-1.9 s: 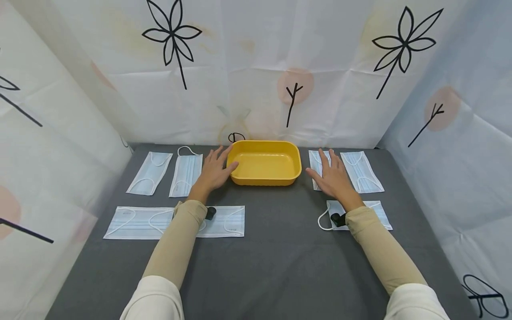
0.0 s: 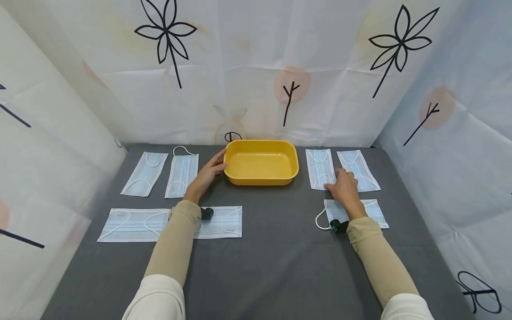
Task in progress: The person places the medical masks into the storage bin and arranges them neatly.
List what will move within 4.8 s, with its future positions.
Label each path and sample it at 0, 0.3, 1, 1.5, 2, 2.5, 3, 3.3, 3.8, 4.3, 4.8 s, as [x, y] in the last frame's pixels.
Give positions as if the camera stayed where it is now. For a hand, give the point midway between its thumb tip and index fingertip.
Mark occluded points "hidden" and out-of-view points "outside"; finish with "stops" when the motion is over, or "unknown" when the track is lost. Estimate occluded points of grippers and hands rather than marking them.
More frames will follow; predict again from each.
light blue medical mask: [320, 169] [320, 169] [321, 168] [326, 165] [331, 161] [335, 151] [331, 149] [328, 143] [314, 141] [297, 140] [281, 142]
right hand: [332, 177] [331, 179] [333, 183] [342, 175] [352, 170] [358, 157] [354, 148] [352, 141] [339, 136] [320, 132] [301, 134]

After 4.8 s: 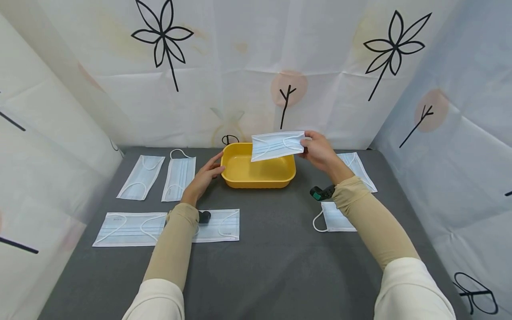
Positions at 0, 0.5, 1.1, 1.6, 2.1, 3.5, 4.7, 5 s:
light blue medical mask: [278, 145] [262, 152] [252, 158] [249, 161] [251, 164] [253, 168] stops
right hand: [298, 137] [281, 141] [269, 148] [264, 150] [266, 151] [249, 158] unknown

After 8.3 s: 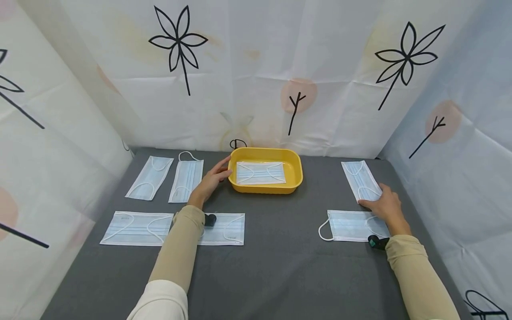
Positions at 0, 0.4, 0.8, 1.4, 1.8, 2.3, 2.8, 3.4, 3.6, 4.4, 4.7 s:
light blue medical mask: [362, 181] [363, 181] [363, 180] [366, 179] [367, 177] [367, 172] [364, 166] [356, 160] [352, 159] [336, 154] [328, 153]
right hand: [372, 193] [381, 193] [381, 195] [387, 192] [389, 189] [388, 182] [385, 174] [382, 165] [378, 162] [365, 153] [356, 151]

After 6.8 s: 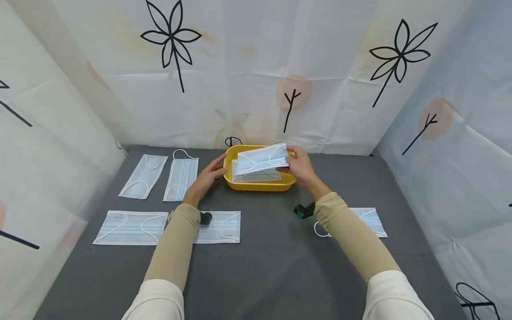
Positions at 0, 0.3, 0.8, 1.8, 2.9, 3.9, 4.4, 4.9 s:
light blue medical mask: [262, 158] [257, 161] [254, 164] [254, 168] stops
right hand: [284, 152] [277, 154] [271, 156] [270, 156] [255, 167] unknown

